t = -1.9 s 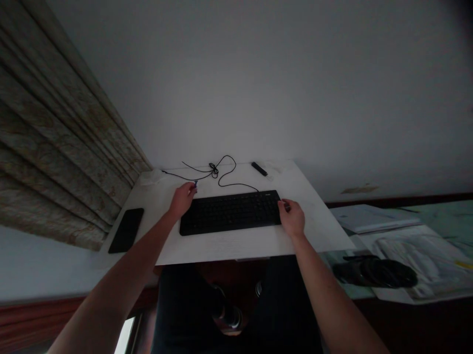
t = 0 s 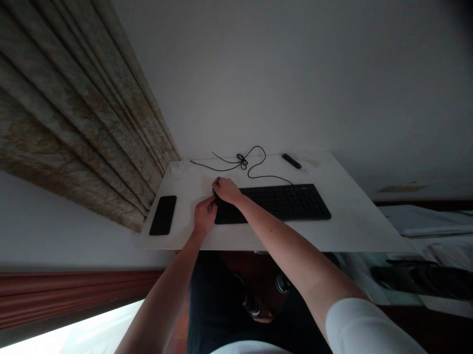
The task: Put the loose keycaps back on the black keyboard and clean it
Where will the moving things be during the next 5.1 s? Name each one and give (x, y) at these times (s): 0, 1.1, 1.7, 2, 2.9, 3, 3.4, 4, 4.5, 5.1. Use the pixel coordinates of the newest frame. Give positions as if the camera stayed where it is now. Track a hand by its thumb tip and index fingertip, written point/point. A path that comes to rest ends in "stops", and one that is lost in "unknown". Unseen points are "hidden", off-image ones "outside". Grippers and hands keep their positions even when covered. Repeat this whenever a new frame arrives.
small blue cleaning brush: (217, 183) (235, 182) (218, 183) (253, 182) (244, 182) (259, 182) (322, 175) (218, 187) (254, 181) (230, 181)
right hand: (217, 182)/(218, 187) (236, 180)/(238, 185) (217, 183)/(218, 187) (252, 181)/(254, 183) (244, 180)/(247, 185) (259, 180)/(261, 184) (318, 176)/(319, 180) (218, 184)/(217, 188) (252, 180)/(252, 184) (227, 181)/(228, 185)

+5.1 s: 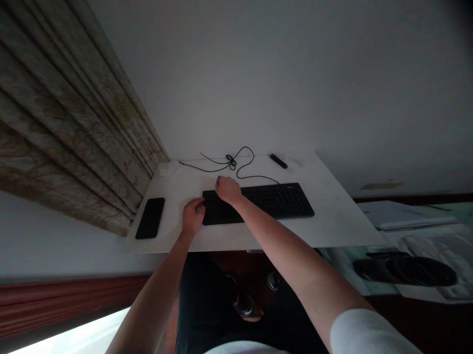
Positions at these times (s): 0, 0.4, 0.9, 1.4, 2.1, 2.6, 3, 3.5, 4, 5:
small blue cleaning brush: (218, 182) (227, 183) (235, 180) (242, 178) (259, 180) (285, 175) (301, 175) (306, 173) (209, 188) (215, 186)
right hand: (215, 182)/(216, 185) (224, 181)/(226, 185) (232, 180)/(232, 183) (239, 177)/(239, 180) (259, 179)/(259, 181) (282, 178)/(281, 179) (302, 175)/(300, 178) (304, 175)/(305, 176) (208, 188)/(206, 192) (212, 190)/(209, 193)

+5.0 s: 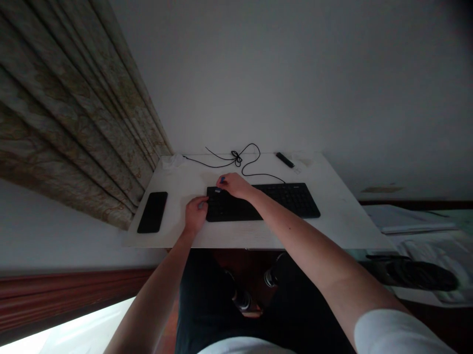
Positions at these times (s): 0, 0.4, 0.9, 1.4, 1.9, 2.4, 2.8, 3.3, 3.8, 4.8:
small blue cleaning brush: (221, 183) (214, 185) (220, 184) (219, 187) (232, 183) (242, 183) (260, 182) (264, 181) (272, 182) (294, 181)
right hand: (217, 186)/(215, 190) (211, 189)/(208, 191) (218, 188)/(215, 191) (218, 188)/(215, 191) (231, 186)/(229, 189) (241, 186)/(238, 188) (255, 185)/(254, 188) (259, 185)/(258, 187) (268, 184)/(266, 187) (289, 183)/(287, 186)

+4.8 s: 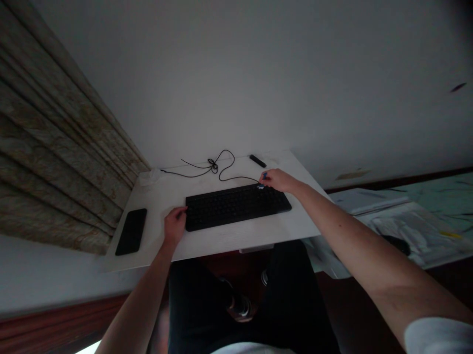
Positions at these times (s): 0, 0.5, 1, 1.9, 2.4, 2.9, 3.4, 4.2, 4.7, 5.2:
small blue cleaning brush: (264, 180) (276, 177) (277, 175) (281, 176) (257, 175) (185, 199) (198, 198) (191, 200) (199, 197) (206, 196)
right hand: (260, 183)/(259, 186) (273, 181)/(272, 183) (273, 177)/(271, 181) (280, 175)/(277, 179) (252, 176)/(251, 179) (181, 202)/(180, 205) (195, 201)/(193, 204) (189, 202)/(187, 206) (197, 199)/(196, 203) (206, 198)/(204, 202)

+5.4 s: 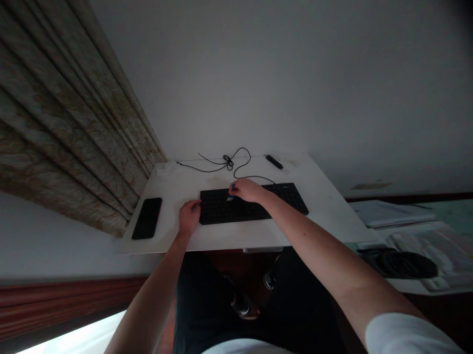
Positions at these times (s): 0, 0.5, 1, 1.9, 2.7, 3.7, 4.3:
small blue cleaning brush: (232, 192) (244, 189) (250, 187) (259, 188) (273, 187) (294, 184) (301, 186)
right hand: (230, 193)/(229, 197) (240, 192)/(239, 194) (246, 190)/(245, 192) (254, 191)/(254, 193) (269, 189)/(267, 191) (292, 187)/(289, 190) (300, 189)/(296, 191)

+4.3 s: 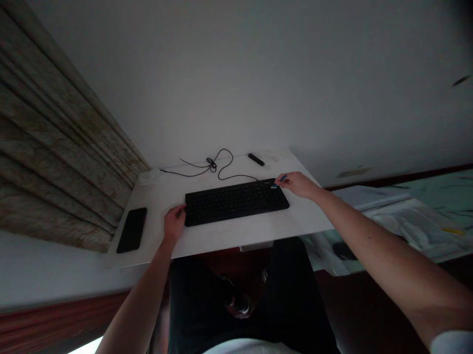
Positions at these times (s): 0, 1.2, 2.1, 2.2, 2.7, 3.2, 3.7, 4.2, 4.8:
small blue cleaning brush: (279, 181) (254, 185) (187, 196) (184, 197) (186, 196) (234, 187) (274, 181) (284, 178) (194, 197)
right hand: (278, 184)/(275, 186) (250, 189)/(249, 192) (186, 200)/(187, 204) (181, 201)/(181, 204) (184, 199)/(183, 203) (232, 191)/(231, 193) (272, 184)/(270, 187) (282, 180)/(278, 184) (192, 199)/(190, 201)

